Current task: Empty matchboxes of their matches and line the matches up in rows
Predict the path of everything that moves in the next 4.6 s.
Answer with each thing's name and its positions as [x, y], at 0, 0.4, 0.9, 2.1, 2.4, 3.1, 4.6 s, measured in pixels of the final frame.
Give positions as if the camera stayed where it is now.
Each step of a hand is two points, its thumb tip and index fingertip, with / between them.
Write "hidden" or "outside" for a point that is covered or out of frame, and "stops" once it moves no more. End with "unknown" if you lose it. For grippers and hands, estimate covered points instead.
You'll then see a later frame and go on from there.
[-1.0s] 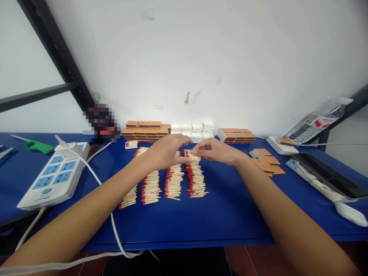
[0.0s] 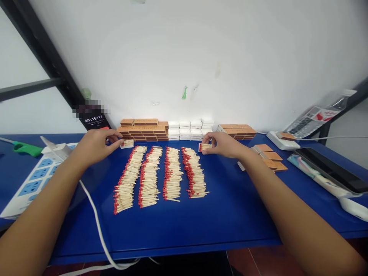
white matchbox tray: [205, 148] [205, 148] [205, 148] [207, 140] [208, 135] [177, 132] [173, 133]
left hand: [123, 142]/[121, 141] [124, 143]/[122, 142] [125, 145]/[123, 144] [127, 147]/[124, 147] stops
right hand: [202, 153]/[204, 145] [202, 154]/[204, 149] [200, 155]/[206, 149] [204, 145]/[201, 137] [204, 138]/[205, 136] [175, 130]/[181, 131] [175, 134]/[175, 131]

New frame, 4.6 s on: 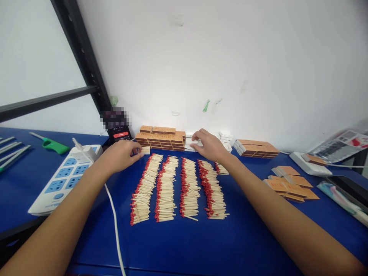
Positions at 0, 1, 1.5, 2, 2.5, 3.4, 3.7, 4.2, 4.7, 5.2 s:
white matchbox tray: [145, 150] [145, 151] [145, 150] [144, 150] [143, 150] [188, 170] [214, 190] [217, 185] [234, 182] [229, 178]
bunch of red-tipped matches: [145, 150] [145, 150] [145, 149] [144, 149] [143, 150] [188, 169] [212, 188] hidden hidden hidden
left hand: [143, 154]/[141, 154] [144, 154]/[140, 154] [142, 153]/[139, 153] [139, 150]/[132, 151] [140, 154]/[137, 156] [181, 175]/[178, 174] [209, 199]/[212, 181] [213, 205]/[221, 177] [194, 176]/[194, 153] [165, 152]/[164, 138]
right hand: [193, 144]/[194, 142] [192, 144]/[191, 144] [191, 147]/[191, 145] [193, 139]/[193, 140] [195, 135]/[197, 136] [191, 183]/[187, 162] [210, 199]/[202, 180] [219, 199]/[205, 184] [236, 186]/[226, 178] [227, 184]/[220, 179]

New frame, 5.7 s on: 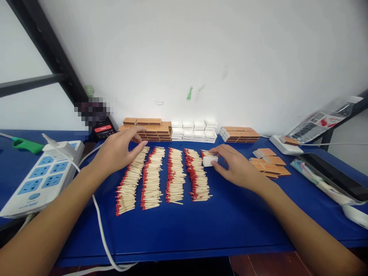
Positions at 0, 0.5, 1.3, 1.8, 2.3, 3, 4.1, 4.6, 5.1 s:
white matchbox tray: [210, 161] [210, 161] [224, 155] [224, 154] hidden hidden hidden [225, 156] [226, 150]
single red-tipped match: hidden hidden [216, 175] [212, 170] [208, 164] [208, 162] [209, 165] hidden hidden
right hand: [214, 162]/[208, 155] [210, 166]/[208, 158] [222, 157]/[225, 152] [211, 168]/[214, 170] [209, 163]/[212, 166] [206, 161]/[202, 162] [213, 164]/[213, 165] [223, 157]/[222, 150] [224, 151]/[221, 150]

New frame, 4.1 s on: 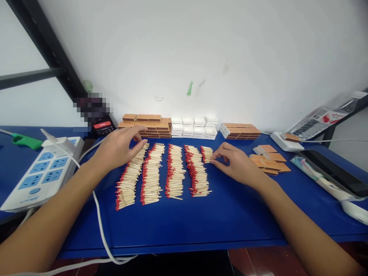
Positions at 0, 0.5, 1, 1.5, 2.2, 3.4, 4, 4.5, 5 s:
white matchbox tray: hidden [225, 152] [226, 146] [216, 139] [195, 129] [178, 128] hidden hidden hidden
left hand: [145, 142]/[146, 129] [146, 142]/[146, 129] [145, 142]/[147, 131] [146, 143]/[148, 137] [145, 144]/[146, 139] [127, 131]/[118, 121] [130, 129]/[121, 121] [136, 124]/[126, 117] [136, 124]/[127, 118]
right hand: [212, 160]/[213, 161] [223, 153]/[222, 147] [224, 147]/[221, 146] [220, 141]/[219, 143] [191, 130]/[189, 132] [173, 130]/[176, 132] [171, 133]/[172, 135] [168, 121]/[165, 123] [159, 122]/[159, 125]

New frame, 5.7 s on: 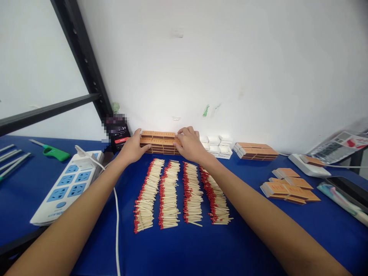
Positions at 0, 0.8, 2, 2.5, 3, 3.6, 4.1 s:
small stack of orange matchboxes: [274, 189] [274, 189] [274, 189] [274, 189] [275, 189] [277, 189] [253, 162]
left hand: [151, 145]/[145, 132] [149, 149]/[143, 132] [153, 146]/[144, 131] [153, 148]/[144, 132] [154, 143]/[141, 125] [161, 147]/[154, 124] [164, 151]/[159, 130]
right hand: [175, 142]/[175, 140] [176, 150]/[176, 138] [176, 149]/[179, 136] [176, 149]/[180, 136] [195, 135]/[195, 129] [278, 196]/[266, 178] [246, 169]/[249, 164]

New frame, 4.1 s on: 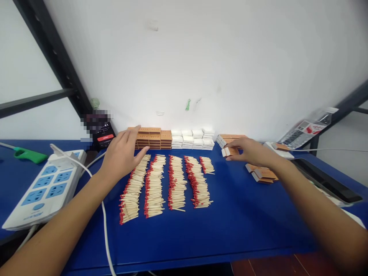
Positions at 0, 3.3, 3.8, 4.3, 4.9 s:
small stack of orange matchboxes: [231, 152] [222, 156] stops

